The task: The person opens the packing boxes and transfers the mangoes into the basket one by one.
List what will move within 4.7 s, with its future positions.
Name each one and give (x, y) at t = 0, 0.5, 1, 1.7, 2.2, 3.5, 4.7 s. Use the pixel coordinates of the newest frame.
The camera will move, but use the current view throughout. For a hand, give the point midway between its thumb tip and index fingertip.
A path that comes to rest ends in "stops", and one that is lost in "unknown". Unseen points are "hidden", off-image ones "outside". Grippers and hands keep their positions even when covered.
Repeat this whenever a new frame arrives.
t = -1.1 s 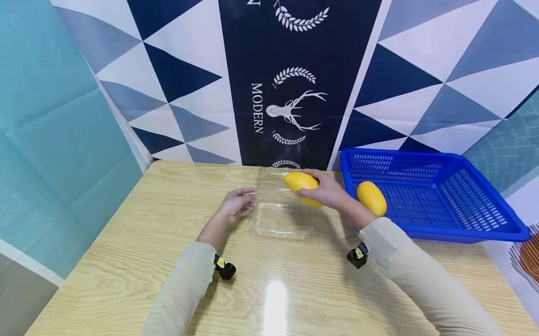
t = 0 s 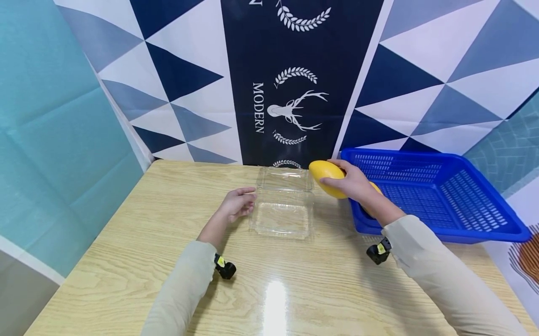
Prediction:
yellow mango: (329, 178) (337, 178) (345, 176) (358, 175) (369, 177) (386, 181) (396, 186)
right hand: (334, 170) (340, 167) (350, 165) (364, 164) (374, 166) (394, 170) (404, 174)

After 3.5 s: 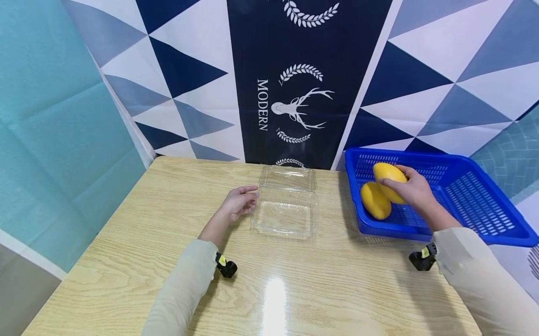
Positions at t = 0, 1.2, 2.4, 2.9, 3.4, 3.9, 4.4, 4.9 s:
yellow mango: (392, 182) (402, 187) (405, 191) (405, 193) (404, 195) (406, 197) stops
right hand: (400, 171) (410, 175) (414, 180) (414, 182) (413, 184) (414, 186) (414, 190) (412, 190)

